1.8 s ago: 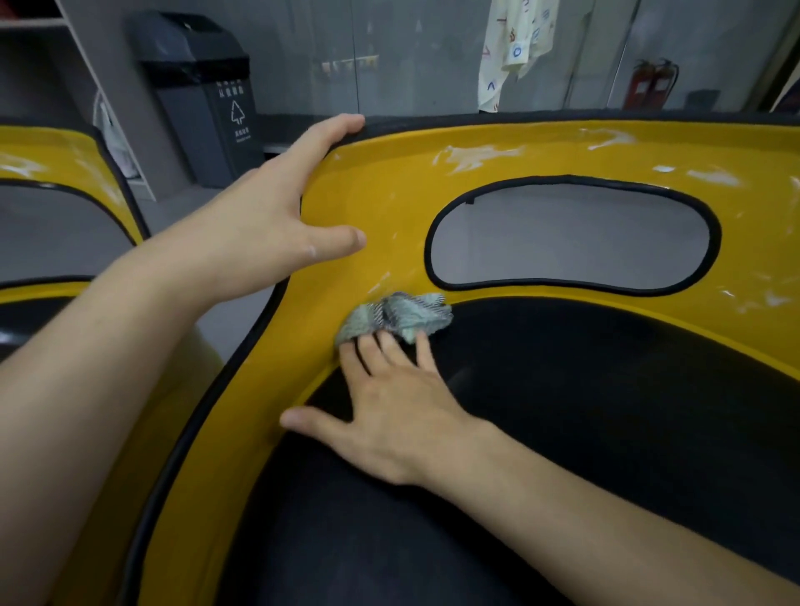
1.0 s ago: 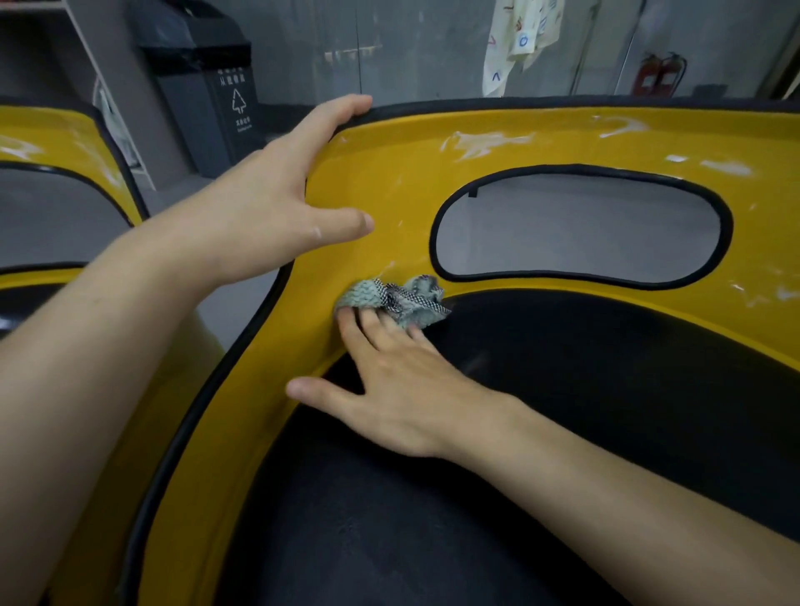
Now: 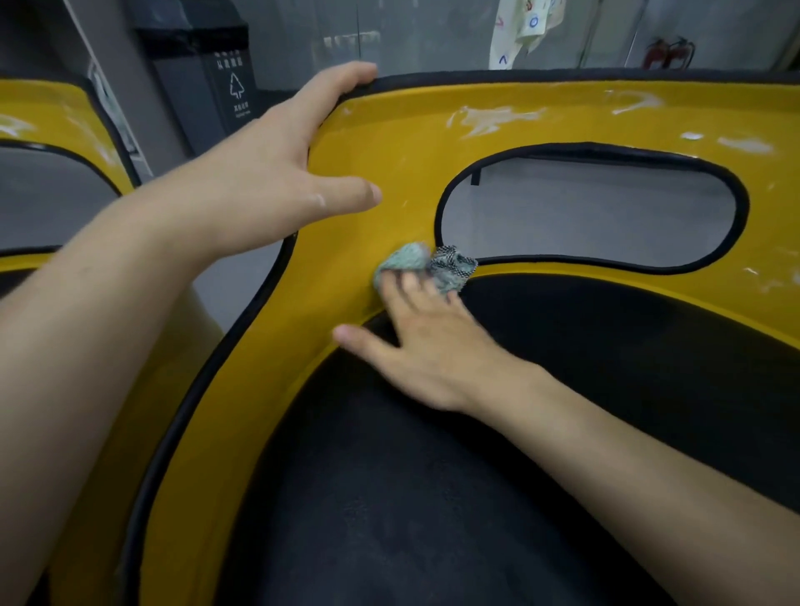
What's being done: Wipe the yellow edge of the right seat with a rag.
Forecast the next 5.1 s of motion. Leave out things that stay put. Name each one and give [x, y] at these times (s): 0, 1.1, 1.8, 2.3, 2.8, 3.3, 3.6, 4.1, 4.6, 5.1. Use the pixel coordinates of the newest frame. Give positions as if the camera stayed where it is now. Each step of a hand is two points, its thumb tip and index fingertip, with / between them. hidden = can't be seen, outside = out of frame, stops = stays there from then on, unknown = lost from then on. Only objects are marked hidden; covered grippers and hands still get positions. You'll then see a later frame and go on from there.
gray-green cleaning rag: [425, 269] [420, 260] [423, 211] [442, 201] [463, 186] [473, 177] [482, 167] [480, 173] [483, 159] [479, 136]
left hand: [386, 189]/[380, 62] [372, 153]/[383, 56] [371, 158]/[388, 61] [404, 112]/[409, 50] [437, 117]/[446, 39] [500, 146]/[488, 7] [488, 179]/[489, 6] [501, 176]/[491, 6] [498, 176]/[492, 10] [503, 97]/[500, 8]
right hand: [337, 341]/[377, 272] [357, 294]/[411, 228] [347, 254]/[412, 181] [377, 233]/[438, 170] [415, 219]/[447, 156] [441, 230]/[457, 145] [442, 213]/[473, 136] [419, 223]/[470, 143] [421, 210]/[463, 136] [411, 193]/[455, 113]

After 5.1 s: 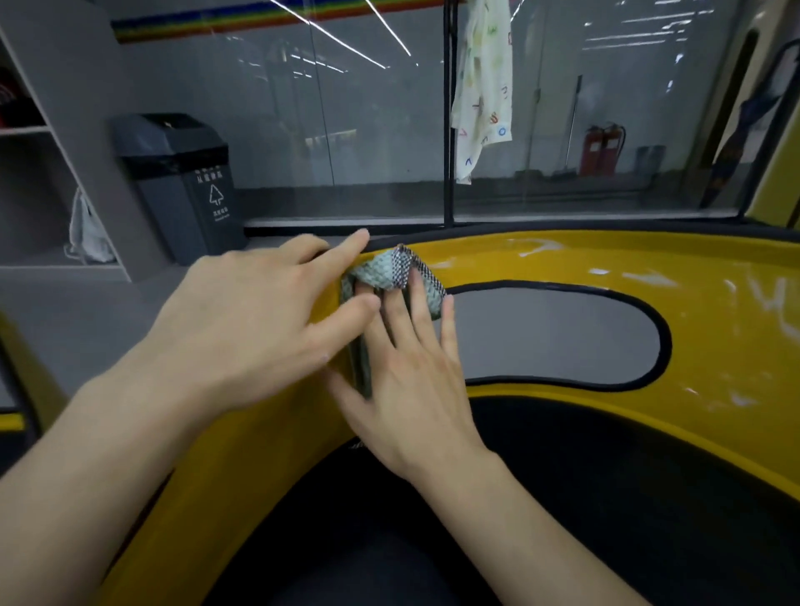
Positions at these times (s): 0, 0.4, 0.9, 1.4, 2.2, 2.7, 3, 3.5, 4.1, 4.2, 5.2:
gray-green cleaning rag: [388, 295] [389, 300] [405, 310] [409, 289] [434, 294] [450, 284] [444, 286] [411, 298] [489, 277] [445, 289] [504, 289]
left hand: [378, 294]/[379, 200] [339, 302]/[377, 202] [353, 302]/[376, 200] [400, 351]/[382, 211] [413, 354]/[388, 218] [462, 336]/[445, 187] [466, 335]/[444, 191] [474, 325]/[448, 191] stops
right hand: [321, 358]/[362, 274] [325, 364]/[372, 278] [350, 377]/[390, 292] [349, 354]/[392, 265] [367, 358]/[425, 268] [382, 348]/[435, 256] [379, 358]/[424, 266] [345, 378]/[361, 304] [417, 318]/[478, 250] [359, 360]/[408, 277] [470, 293]/[512, 245]

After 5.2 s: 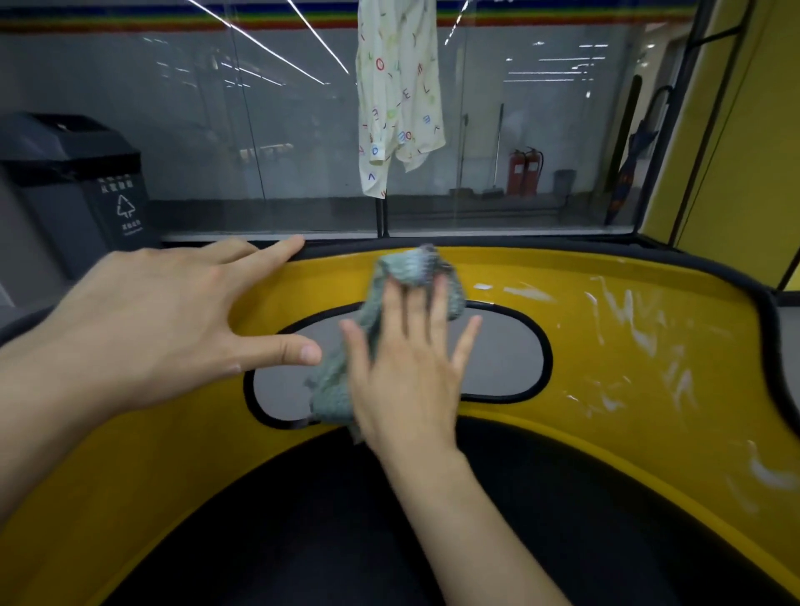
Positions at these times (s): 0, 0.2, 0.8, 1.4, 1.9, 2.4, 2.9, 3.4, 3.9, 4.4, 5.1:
gray-green cleaning rag: [390, 310] [348, 314] [346, 303] [418, 303] [441, 297] [435, 293] [375, 329] [374, 315] [406, 326] [399, 307] [377, 310]
left hand: [318, 354]/[314, 211] [316, 357]/[319, 216] [316, 339]/[317, 211] [311, 337]/[314, 211] [313, 336]/[310, 213] [313, 333]/[308, 217] [315, 333]/[312, 216] [313, 332]/[313, 213] [311, 334]/[312, 216] [312, 337]/[312, 218] [306, 327]/[318, 218]
right hand: [354, 315]/[399, 264] [257, 350]/[287, 283] [299, 342]/[330, 288] [376, 303]/[440, 259] [368, 307]/[432, 262] [336, 311]/[397, 262] [286, 356]/[330, 295] [326, 334]/[377, 277] [371, 324]/[433, 282] [368, 311]/[410, 262] [332, 348]/[360, 285]

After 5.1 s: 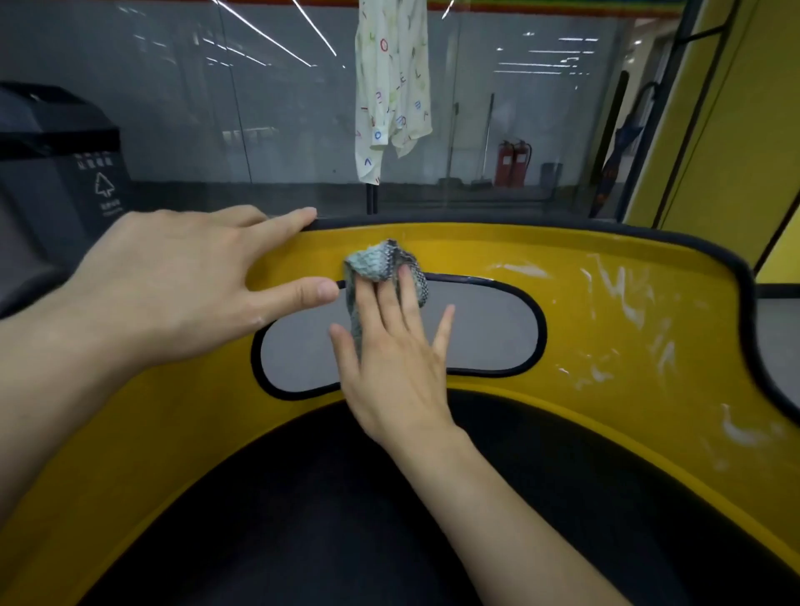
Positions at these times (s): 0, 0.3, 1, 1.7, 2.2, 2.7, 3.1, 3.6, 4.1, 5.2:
gray-green cleaning rag: [381, 282] [505, 324] [547, 357] [497, 316] [497, 282] [503, 313] [525, 303] [533, 289] [548, 272] [517, 282]
left hand: [327, 287]/[330, 188] [336, 278]/[330, 182] [457, 273]/[466, 197] [435, 297]/[443, 214] [438, 296]/[446, 213] [461, 338]/[489, 288] [553, 363]/[529, 288] [566, 338]/[528, 276] [578, 330]/[552, 249] [580, 332]/[522, 261]
right hand: [338, 319]/[365, 258] [481, 351]/[518, 282] [529, 382]/[572, 309] [491, 340]/[510, 263] [462, 321]/[496, 238] [547, 315]/[496, 253] [638, 343]/[599, 247] outside outside [692, 407]/[781, 284]

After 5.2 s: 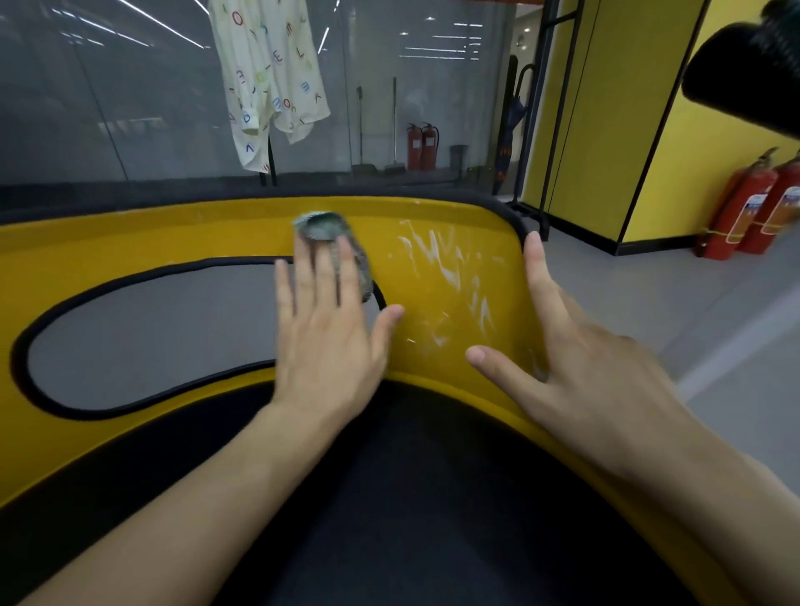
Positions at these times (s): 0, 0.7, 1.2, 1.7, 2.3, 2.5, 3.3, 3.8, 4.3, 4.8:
gray-green cleaning rag: [335, 255] [386, 276] [346, 237] [372, 251] [462, 276] [396, 274] [502, 286] [447, 320] [387, 294] [449, 293]
left hand: [400, 298]/[342, 232] [401, 290]/[361, 222] [386, 268]/[337, 210] [419, 277]/[372, 223] [530, 323]/[513, 244] [432, 286]/[379, 234] [508, 344]/[497, 270] [456, 327]/[427, 265] [423, 306]/[372, 254] [498, 338]/[470, 278]
right hand: [467, 357]/[534, 228] [470, 360]/[527, 230] [490, 332]/[528, 228] [494, 314]/[526, 231] [506, 311]/[521, 230] [518, 315]/[527, 230] [521, 311]/[525, 231] [523, 310]/[526, 231] [517, 311]/[527, 232] [510, 304]/[525, 231]

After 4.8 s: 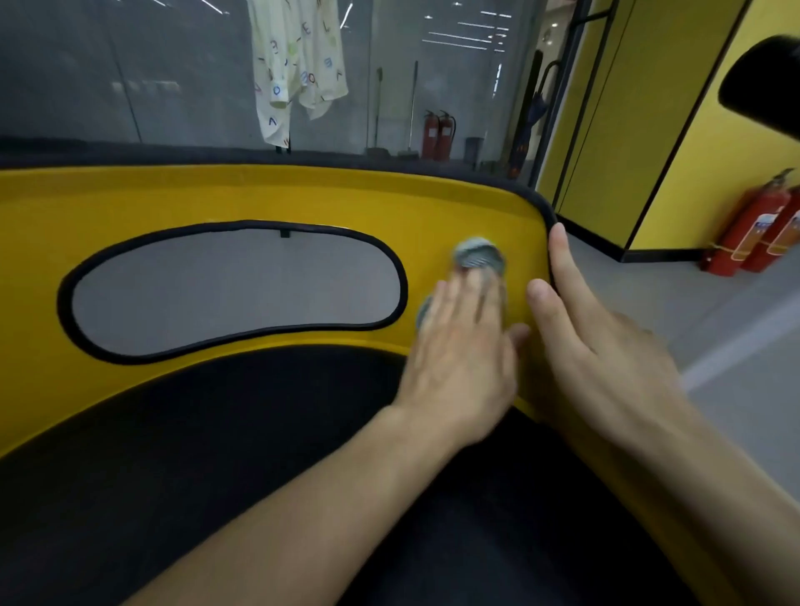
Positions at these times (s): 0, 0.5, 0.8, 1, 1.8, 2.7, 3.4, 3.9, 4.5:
gray-green cleaning rag: [470, 275] [506, 298] [486, 289] [473, 292] [467, 302] [436, 302] [522, 311] [506, 322] [422, 317]
left hand: [514, 320]/[491, 262] [546, 359]/[541, 284] [516, 338]/[488, 276] [503, 327]/[466, 263] [497, 344]/[469, 280] [446, 352]/[429, 279] [525, 375]/[522, 292] [515, 380]/[508, 295] [445, 340]/[417, 286]
right hand: [536, 284]/[553, 219] [544, 279]/[553, 219] [544, 278]/[552, 219] [551, 287]/[553, 219] [540, 310]/[560, 218] [532, 333]/[567, 219] [514, 335]/[562, 218] [563, 423]/[581, 305] [571, 419]/[590, 313]

